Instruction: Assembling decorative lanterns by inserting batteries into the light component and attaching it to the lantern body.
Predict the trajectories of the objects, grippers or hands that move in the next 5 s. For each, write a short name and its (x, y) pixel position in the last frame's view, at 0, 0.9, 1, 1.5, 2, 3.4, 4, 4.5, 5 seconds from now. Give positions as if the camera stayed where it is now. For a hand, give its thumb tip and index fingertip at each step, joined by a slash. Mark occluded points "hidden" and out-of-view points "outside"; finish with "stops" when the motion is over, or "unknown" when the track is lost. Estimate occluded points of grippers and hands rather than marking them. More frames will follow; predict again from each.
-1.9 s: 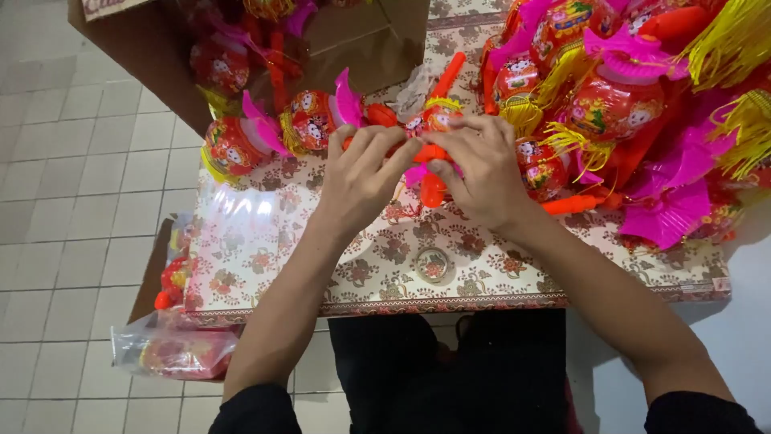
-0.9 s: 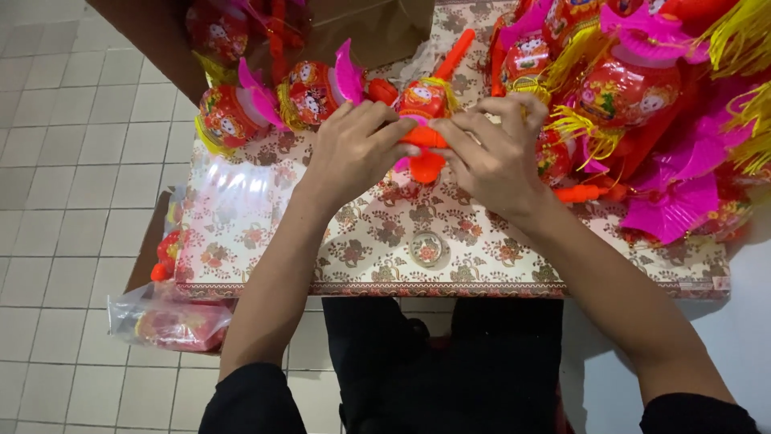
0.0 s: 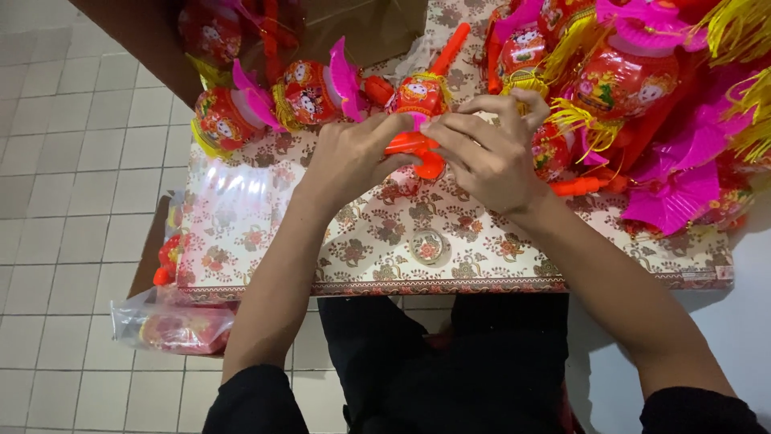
orange lantern handle tube: (405, 143) (413, 143) (413, 143) (392, 106) (408, 150) (388, 149) (371, 116) (334, 78) (352, 86)
blue AA battery: hidden hidden hidden (444, 135) (420, 149) (429, 224) (418, 218) stops
blue AA battery: hidden hidden hidden (399, 103) hidden hidden hidden (429, 190) (424, 219)
left hand: (418, 158)/(412, 125) (420, 147)/(414, 150) (417, 141)/(422, 149) (387, 111)/(405, 116) (412, 149)/(405, 175) (407, 166)/(412, 152) (413, 129)/(417, 139) (314, 83)/(331, 70) (355, 90)/(360, 96)
right hand: (427, 143)/(425, 129) (434, 141)/(438, 149) (439, 143)/(439, 149) (435, 137)/(449, 129) (419, 177)/(416, 133) (435, 255)/(419, 232) (429, 148)/(411, 137) (443, 194)/(432, 192) (440, 247)/(421, 223)

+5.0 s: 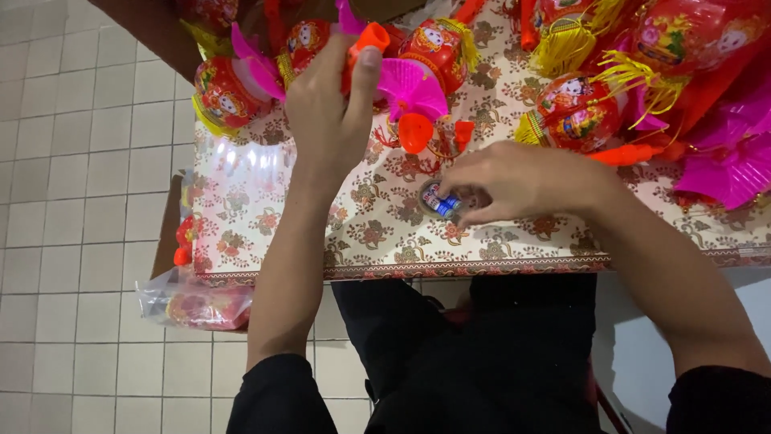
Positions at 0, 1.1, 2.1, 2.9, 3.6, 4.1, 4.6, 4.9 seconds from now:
red lantern with pink roof and yellow tassel: (430, 59) (430, 59) (430, 59) (430, 59) (430, 59) (430, 59) (430, 59) (461, 44)
orange lantern handle tube: (364, 51) (448, 112) (449, 143) (457, 125) (458, 112) (464, 111) (465, 108) (396, 68)
left hand: (369, 55)/(373, 61) (451, 122)/(444, 128) (452, 112)/(478, 152) (448, 112)/(470, 131) (468, 136)/(442, 116) (463, 127)/(465, 134) (465, 123)/(459, 98) (437, 92)/(402, 71)
right hand: (464, 228)/(443, 202) (475, 88)/(499, 56) (487, 109)/(460, 91) (494, 90)/(484, 67) (494, 94)/(488, 74) (480, 100)/(476, 81) (476, 111)/(485, 78) (523, 64)/(504, 76)

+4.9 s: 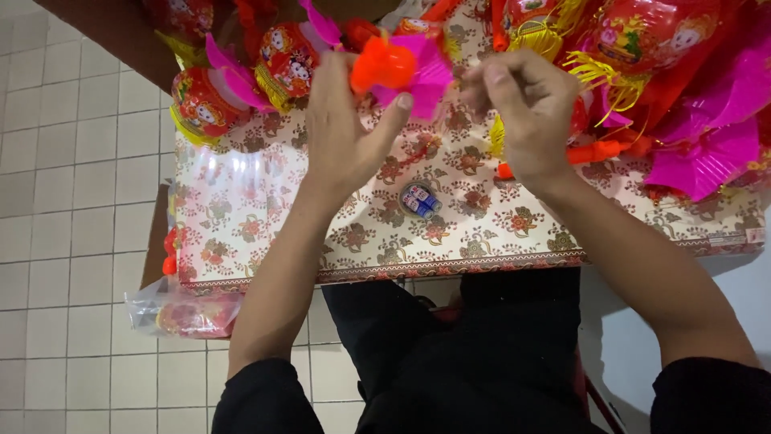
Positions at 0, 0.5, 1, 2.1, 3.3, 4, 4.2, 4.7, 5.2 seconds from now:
red lantern with pink roof and yellow tassel: (417, 51) (418, 72) (405, 97) (300, 38) (384, 130) (383, 126) (378, 126) (398, 125) (414, 119)
orange lantern handle tube: (367, 72) (348, 59) (319, 56) (202, 35) (344, 124) (306, 90) (292, 88) (291, 146) (321, 140)
crumpled white tissue: hidden (401, 22) (401, 22) hidden (421, 127) (426, 104) (407, 147) (444, 99) (428, 143)
left hand: (409, 95)/(375, 75) (424, 99)/(354, 53) (388, 77)/(334, 43) (250, 43)/(195, 27) (386, 123)/(358, 104) (368, 97)/(333, 85) (355, 93)/(325, 82) (368, 109)/(322, 67) (336, 124)/(353, 83)
right hand: (491, 65)/(474, 77) (427, 138)/(409, 113) (437, 118)/(432, 67) (416, 51)/(399, 36) (407, 133)/(381, 88) (429, 100)/(433, 141) (392, 155)/(389, 72) (440, 110)/(425, 105) (416, 139)/(421, 79)

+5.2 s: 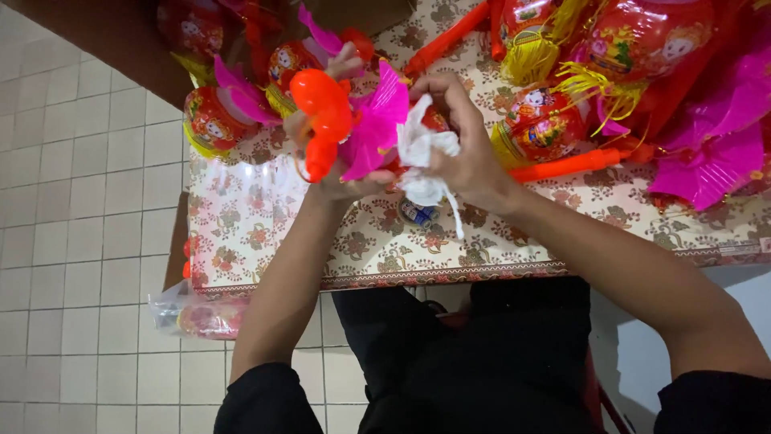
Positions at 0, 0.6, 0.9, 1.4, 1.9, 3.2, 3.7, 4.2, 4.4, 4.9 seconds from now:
red lantern with pink roof and yellow tassel: (404, 135) (398, 140) (402, 153) (374, 141) (380, 128) (386, 140) (398, 150) (393, 152) (399, 150) (423, 165)
orange lantern handle tube: (320, 154) (313, 109) (309, 140) (281, 96) (282, 87) (320, 138) (321, 175) (256, 138) (275, 134) (377, 230)
crumpled white tissue: (424, 154) (448, 121) (452, 132) (423, 145) (439, 136) (419, 137) (440, 132) (444, 119) (461, 125) (466, 148)
left hand: (333, 139)/(351, 99) (363, 180)/(343, 74) (316, 116)/(337, 92) (303, 127)/(335, 85) (296, 143)/(326, 70) (401, 186)/(329, 102) (393, 212)/(338, 135) (385, 208)/(327, 117) (363, 199)/(293, 96) (391, 249)/(400, 182)
right hand: (411, 152)/(414, 94) (449, 114)/(422, 91) (438, 136)/(415, 138) (409, 142)/(401, 143) (434, 107)/(422, 148) (414, 146)/(397, 92) (431, 100)/(424, 125) (429, 115)/(397, 105) (455, 122)/(437, 109) (451, 142)/(418, 143)

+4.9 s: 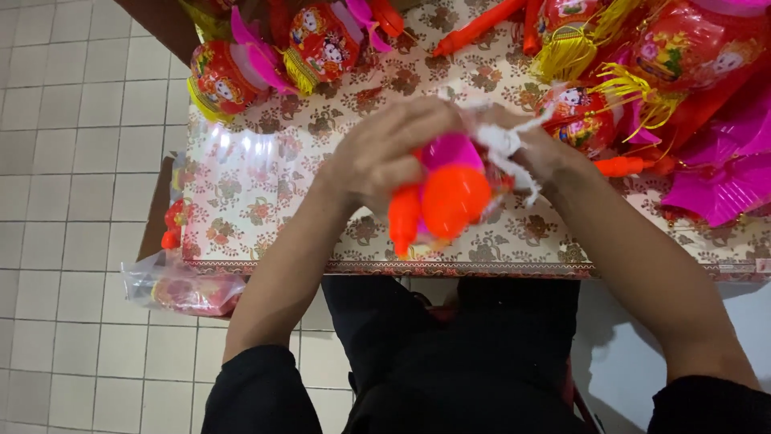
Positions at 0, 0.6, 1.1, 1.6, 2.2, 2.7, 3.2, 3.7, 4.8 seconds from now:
red lantern with pink roof and yellow tassel: (455, 154) (438, 102) (406, 63) (387, 43) (470, 58) (475, 55) (477, 49) (675, 140) (714, 115)
orange lantern handle tube: (404, 217) (360, 91) (293, 37) (270, 27) (302, 8) (327, 30) (380, 21) (593, 30) hidden
crumpled white tissue: (500, 142) (459, 152) (447, 146) (418, 145) stops
left hand: (416, 239)/(433, 169) (425, 148)/(385, 67) (339, 48)/(318, 20) (359, 51)/(235, 8) (294, 23)/(332, 21) (301, 29)/(351, 52) (392, 54)/(382, 1) (581, 107)/(592, 84) (726, 146)/(714, 54)
right hand: (485, 134)/(447, 132) (415, 151)/(465, 58) (391, 150)/(423, 120) (402, 161)/(460, 37) (434, 109)/(529, 27) (445, 105)/(536, 27) (467, 97)/(540, 57) (615, 197)/outside (689, 127)/outside

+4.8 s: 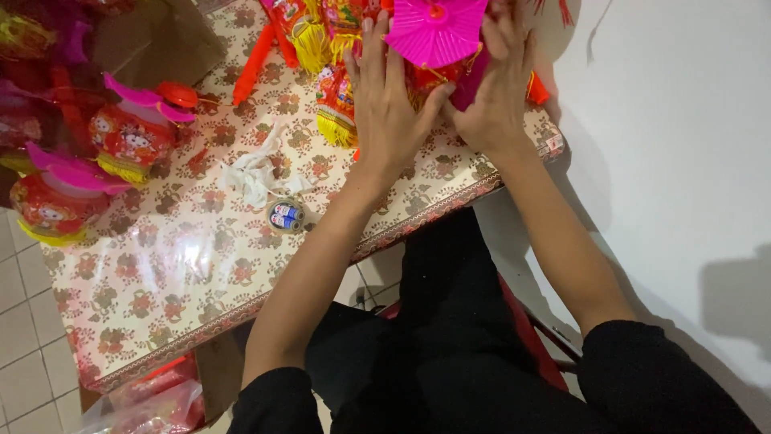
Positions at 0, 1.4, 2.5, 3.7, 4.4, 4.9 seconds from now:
red lantern with pink roof and yellow tassel: (436, 60) (429, 68) (428, 105) (398, 115) stops
crumpled white tissue: (255, 176) (255, 176) (255, 176) (253, 182) (249, 178) (242, 190)
red lantern with pink roof and yellow tassel: (130, 136) (130, 136) (130, 136) (130, 136) (143, 128) (124, 224)
left hand: (454, 77)/(397, 23) (449, 94)/(423, 34) (249, 217)/(227, 202) (163, 234)/(140, 222) (165, 137)/(101, 106) (134, 264)/(68, 200)
right hand: (434, 75)/(481, 22) (473, 87)/(521, 34) (454, 87)/(453, 69) (261, 224)/(256, 229) (258, 183)/(254, 181) (257, 188)/(267, 164)

